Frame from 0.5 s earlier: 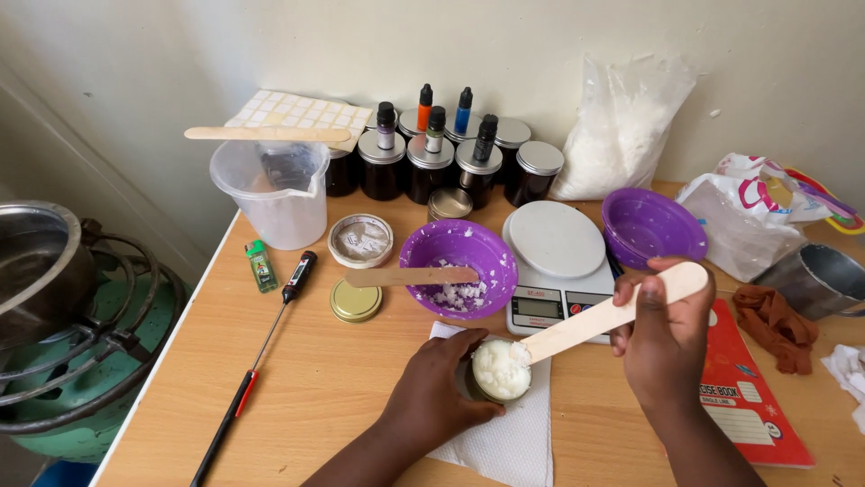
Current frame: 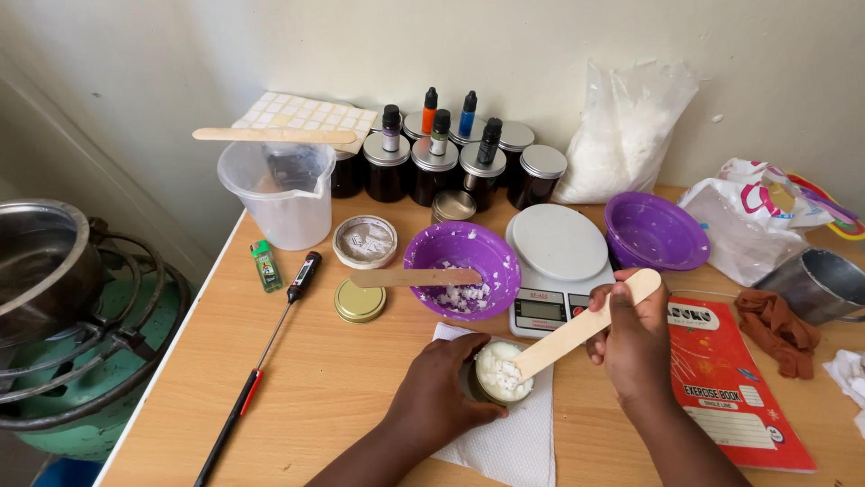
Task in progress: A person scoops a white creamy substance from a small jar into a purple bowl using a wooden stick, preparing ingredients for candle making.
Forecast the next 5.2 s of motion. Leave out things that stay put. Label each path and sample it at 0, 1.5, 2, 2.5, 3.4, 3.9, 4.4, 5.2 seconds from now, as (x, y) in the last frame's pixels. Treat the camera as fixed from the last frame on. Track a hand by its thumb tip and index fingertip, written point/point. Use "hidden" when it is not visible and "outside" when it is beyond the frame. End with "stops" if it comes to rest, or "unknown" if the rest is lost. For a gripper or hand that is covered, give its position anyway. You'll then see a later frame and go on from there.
small glass jar of white cream: (501, 372) (500, 374) (500, 343) (478, 235) (468, 243) (470, 248) stops
wide wooden stick: (588, 325) (580, 318) (619, 300) (574, 288) (581, 284) (583, 273) (583, 276) (573, 300)
left hand: (503, 419)/(486, 337) (504, 421)/(495, 345) (506, 377)/(490, 306) (456, 251)/(485, 211) (453, 272)/(469, 213) (452, 270)/(479, 220) (466, 279)/(475, 219) (443, 269)/(480, 223)
right hand: (617, 286)/(616, 280) (616, 285)/(614, 278) (675, 278)/(666, 261) (622, 310)/(600, 298) (629, 301)/(615, 299) (648, 274)/(615, 270) (646, 297)/(621, 290) (617, 330)/(616, 323)

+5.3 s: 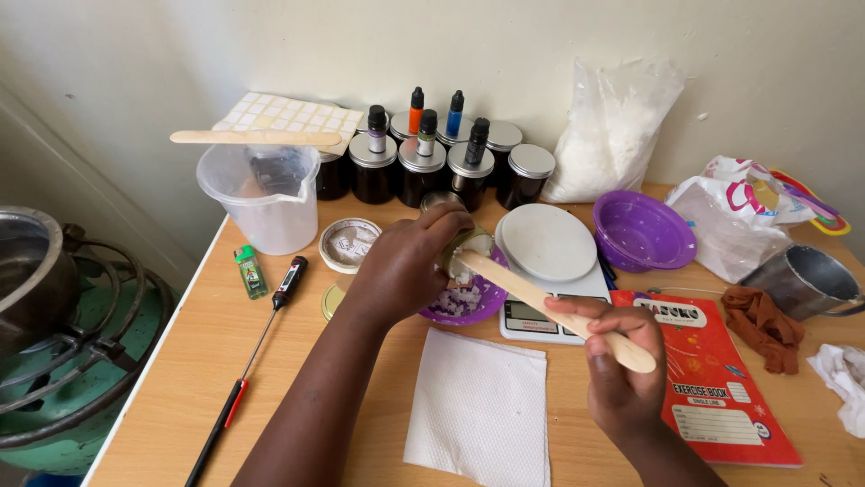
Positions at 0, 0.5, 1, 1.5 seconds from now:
wide wooden stick: (557, 310) (557, 311) (541, 329) (538, 322)
right hand: (598, 340)/(597, 333) (599, 352)/(601, 342) (574, 366)/(580, 358) (562, 358)/(566, 347)

